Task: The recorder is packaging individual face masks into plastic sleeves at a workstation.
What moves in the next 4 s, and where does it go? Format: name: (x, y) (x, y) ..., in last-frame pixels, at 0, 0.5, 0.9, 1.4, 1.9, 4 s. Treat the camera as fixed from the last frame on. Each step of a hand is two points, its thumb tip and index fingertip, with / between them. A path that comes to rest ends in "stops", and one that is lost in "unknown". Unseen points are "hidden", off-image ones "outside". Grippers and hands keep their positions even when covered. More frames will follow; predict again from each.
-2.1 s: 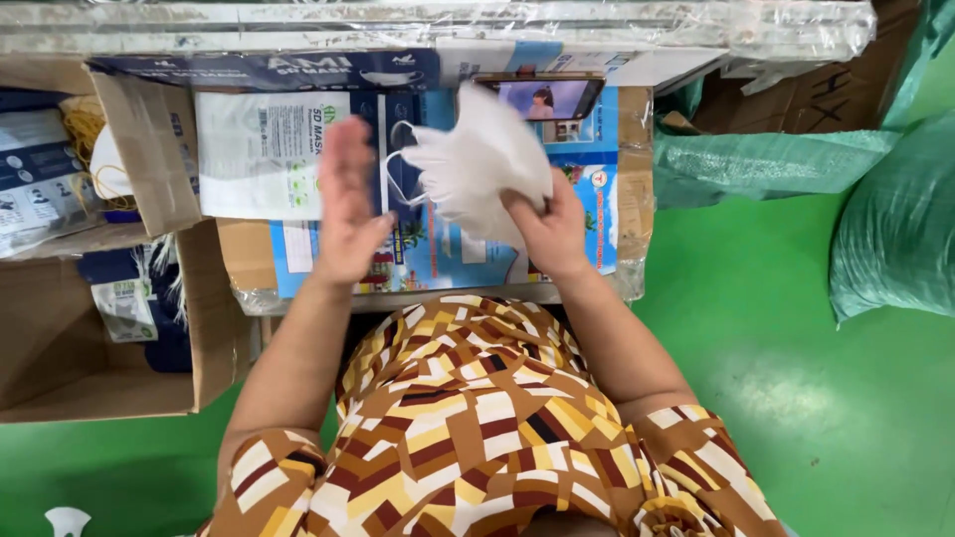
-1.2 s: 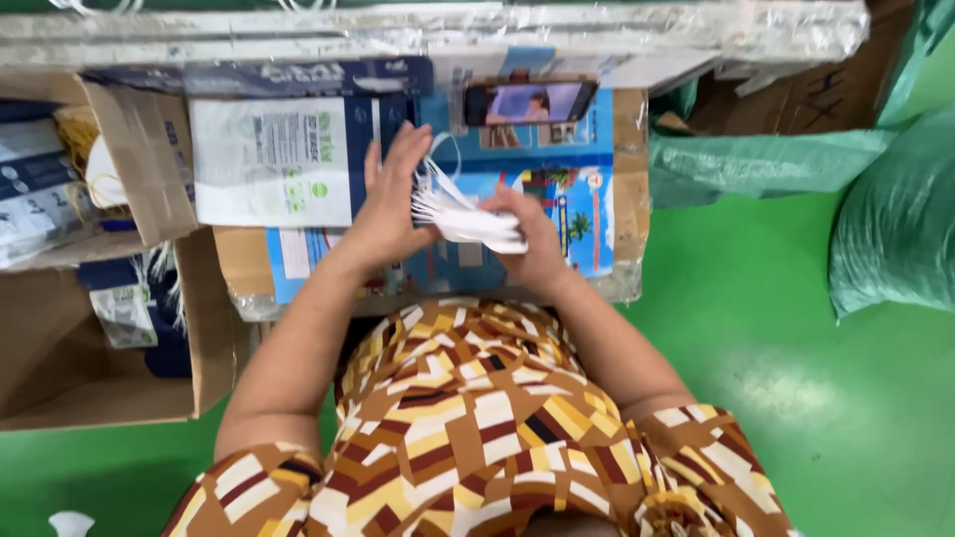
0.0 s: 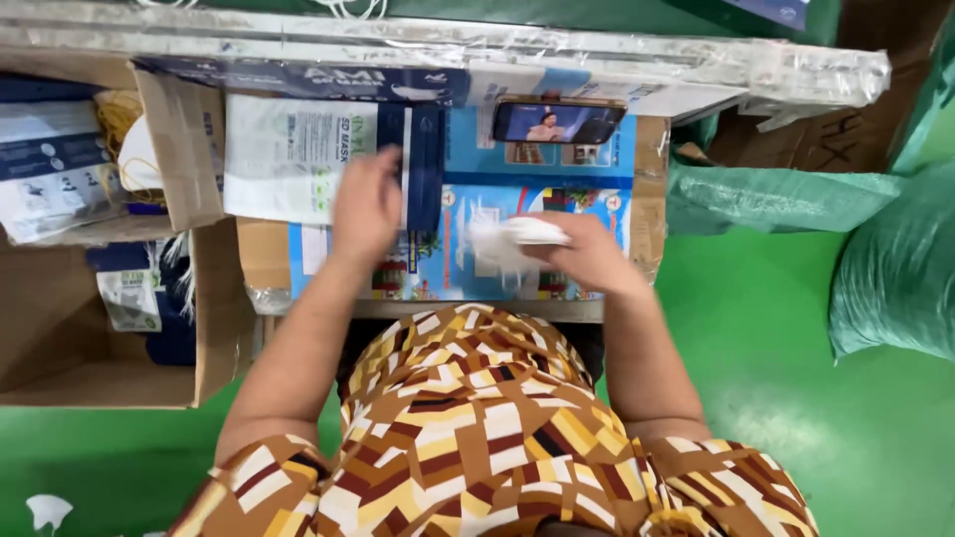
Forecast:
stack of white face masks: (515, 239) (485, 223) (480, 214) (479, 230) hidden hidden
white and navy mask sleeve: (310, 158) (312, 163) (409, 170) (446, 273) (456, 248) outside
stack of white face masks: hidden hidden hidden (522, 8) (522, 8) outside
left hand: (405, 196)/(408, 160) (376, 163)/(365, 159) (437, 224)/(426, 222) (444, 207)/(440, 205) (451, 218)/(444, 215) outside
right hand: (524, 248)/(512, 222) (513, 236)/(497, 211) (480, 216)/(482, 199) (470, 260)/(463, 246) (476, 259)/(476, 231) (584, 197)/(569, 183)

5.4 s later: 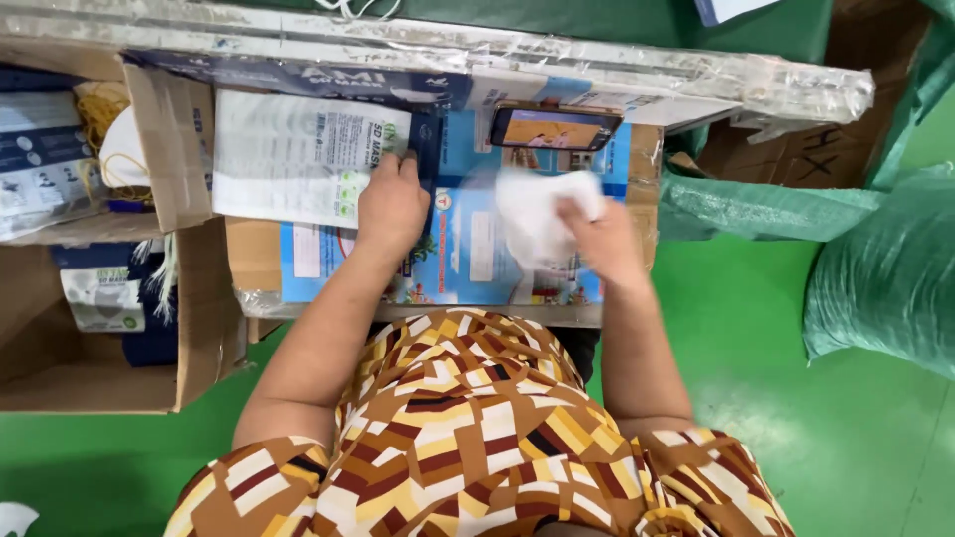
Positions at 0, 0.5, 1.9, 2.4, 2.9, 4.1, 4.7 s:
stack of white face masks: (543, 213) (468, 236) hidden hidden hidden hidden hidden
white and navy mask sleeve: (321, 161) (413, 176) (465, 270) (827, 13) stops
stack of white face masks: (358, 6) (358, 6) (358, 6) outside (575, 125) (531, 203) (464, 245)
white and navy mask sleeve: hidden (332, 170) (332, 170) (332, 170) (332, 170) (316, 168) (407, 180)
left hand: (420, 188)/(413, 156) (454, 233)/(444, 215) (472, 238)/(469, 229) outside (494, 157)/(499, 116) (415, 188)/(407, 157) (440, 219)/(429, 220)
right hand: (554, 214)/(552, 207) (476, 237)/(485, 207) (487, 238)/(484, 229) (599, 182)/(579, 159) (569, 193)/(589, 140) (552, 222)/(546, 198) (479, 230)/(483, 207)

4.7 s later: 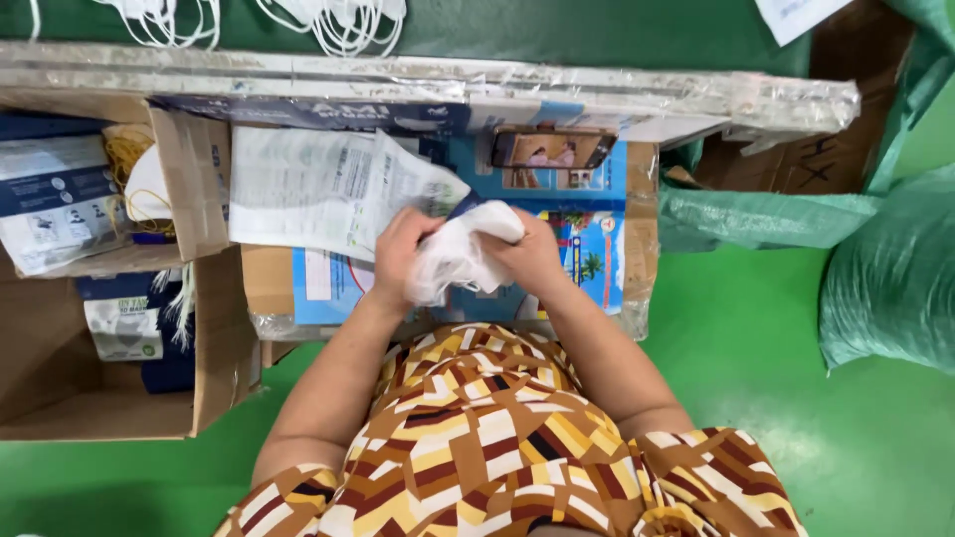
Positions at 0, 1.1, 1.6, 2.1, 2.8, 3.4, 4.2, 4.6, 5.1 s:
white and navy mask sleeve: (410, 191) (458, 278) (546, 152) (721, 28) (721, 28) hidden hidden hidden hidden
stack of white face masks: (340, 18) (340, 18) (340, 18) (413, 6) (502, 240) (498, 246) (550, 212) (470, 284) (488, 232)
white and navy mask sleeve: (298, 186) (298, 186) (298, 186) (298, 186) (298, 186) (298, 186) (358, 190) (390, 194) (420, 225)
left hand: (444, 229)/(434, 231) (468, 247)/(470, 238) (421, 134)/(401, 93) outside (464, 257)/(482, 211) (467, 254)/(487, 201) (419, 223)/(417, 197) (439, 218)/(426, 217) (465, 241)/(455, 235)
right hand: (483, 239)/(486, 217) (490, 260)/(487, 243) (602, 175)/(571, 166) (536, 241)/(521, 228) (488, 263)/(517, 197) (488, 262)/(502, 223) (550, 228)/(550, 218) (487, 284)/(483, 234) (472, 270)/(465, 259)

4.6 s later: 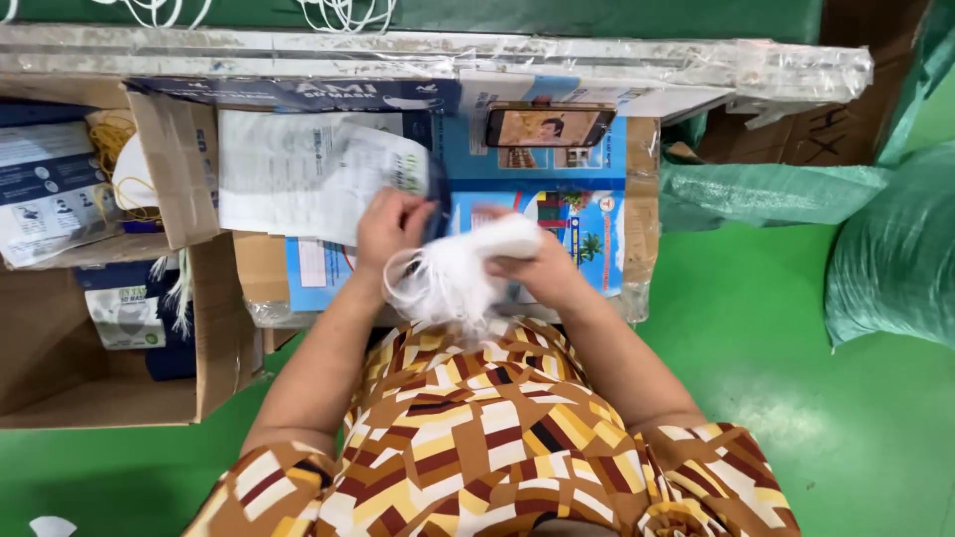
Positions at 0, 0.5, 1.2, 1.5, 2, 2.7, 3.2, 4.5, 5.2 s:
stack of white face masks: (463, 272) (482, 217) hidden hidden hidden hidden hidden hidden hidden
white and navy mask sleeve: (380, 179) (412, 211) (455, 245) (464, 274) (765, 37) stops
stack of white face masks: (346, 13) (346, 13) (346, 13) (346, 13) outside (470, 238) (485, 232) (491, 217) hidden
white and navy mask sleeve: (276, 170) (276, 170) (276, 170) (276, 170) (276, 170) (276, 170) (276, 170) (400, 199) (457, 283)
left hand: (433, 203)/(420, 202) (459, 227)/(449, 221) (437, 207)/(430, 204) (467, 239)/(464, 228) outside (457, 265)/(468, 172) (463, 245)/(476, 185) (460, 230)/(448, 226) (467, 223)/(458, 222)
right hand: (482, 270)/(478, 220) (468, 256)/(461, 244) (476, 251)/(475, 225) (483, 241)/(483, 236) (553, 179)/(535, 153) (471, 250)/(494, 181) (491, 241)/(485, 213) (484, 200)/(493, 194) (478, 267)/(467, 258)

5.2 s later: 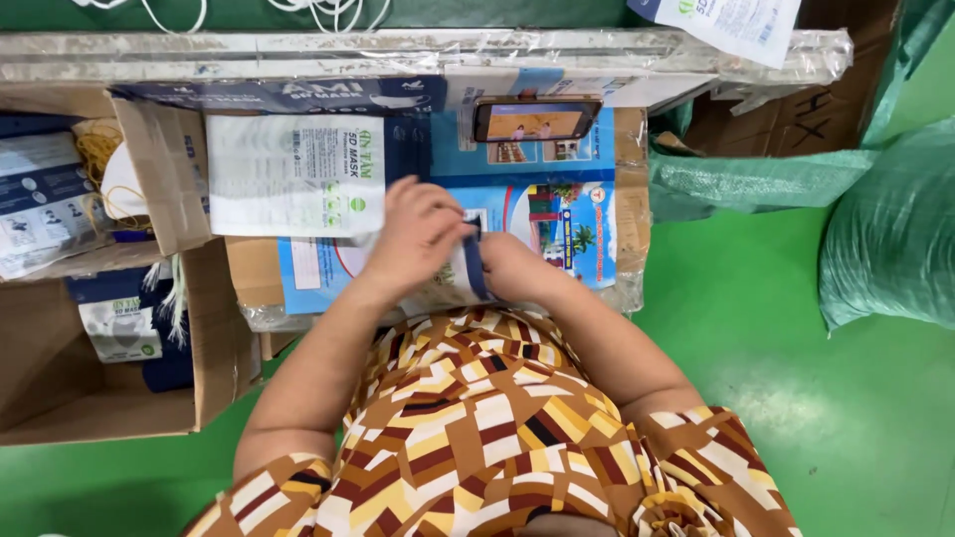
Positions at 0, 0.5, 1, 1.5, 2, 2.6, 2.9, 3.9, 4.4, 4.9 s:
white and navy mask sleeve: (445, 273) (457, 263) outside stops
stack of white face masks: (328, 12) (328, 12) outside (467, 159) (466, 219) (612, 271) (478, 208) hidden hidden hidden
white and navy mask sleeve: (309, 175) (309, 175) (309, 175) (309, 175) (309, 175) (301, 172) (300, 171) (436, 268) (443, 266) outside
stack of white face masks: (149, 10) (149, 10) (149, 10) (149, 10) (149, 10) hidden hidden hidden hidden outside
left hand: (458, 220)/(449, 220) (460, 233)/(458, 222) outside (436, 188)/(440, 148) (448, 242)/(458, 182) (406, 196)/(391, 161) (386, 169)/(374, 173) (449, 219)/(439, 219) (449, 233)/(444, 226) outside
right hand: (473, 266)/(461, 257) (472, 236)/(471, 230) (569, 141)/(540, 120) (507, 205)/(514, 136) (455, 251)/(476, 179) (516, 219)/(509, 199) (491, 242)/(481, 224) (463, 264)/(452, 252) (462, 235)/(458, 230) (572, 150)/(558, 125)

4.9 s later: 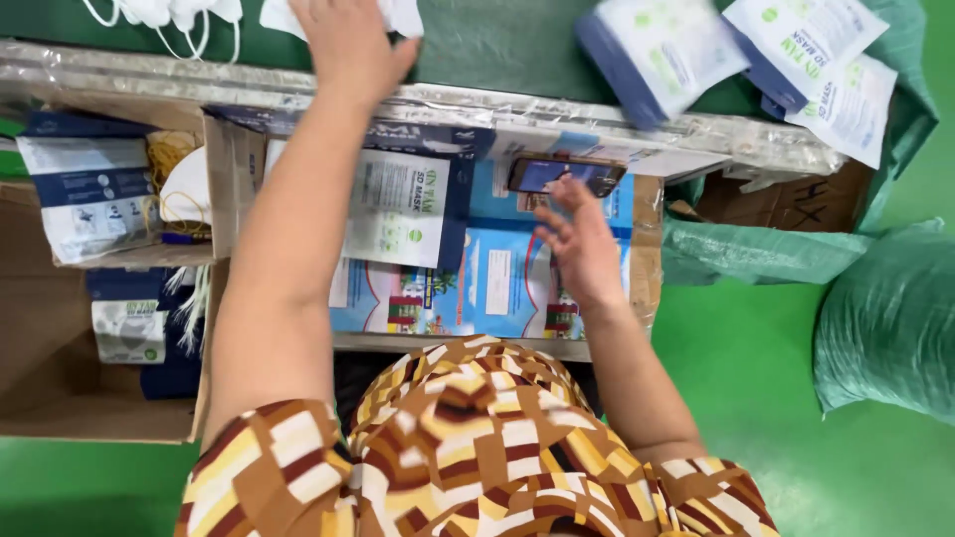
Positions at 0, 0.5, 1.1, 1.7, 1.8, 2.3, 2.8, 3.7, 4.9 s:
stack of white face masks: (346, 15) (518, 213) (504, 250) (707, 339) (566, 228) (497, 253) (490, 249) hidden hidden
white and navy mask sleeve: (391, 209) (391, 209) (391, 209) (366, 200) (362, 196) (397, 197) (429, 201) (472, 264) (666, 70)
stack of white face masks: (172, 15) (172, 15) (172, 15) hidden hidden hidden hidden hidden outside
left hand: (411, 34)/outside (486, 235)/(488, 186) (483, 262)/(504, 220) (453, 238)/(440, 205) (449, 235)/(441, 217) (455, 222)/(450, 210) (467, 248)/(460, 238) (472, 222)/(467, 223) outside
right hand: (595, 203)/(583, 180) (533, 238)/(538, 199) (486, 266)/(497, 237) (565, 243)/(565, 226) (579, 230)/(577, 216) (508, 269)/(506, 257) (496, 246)/(504, 227) (492, 269)/(482, 252) (549, 244)/(539, 228)

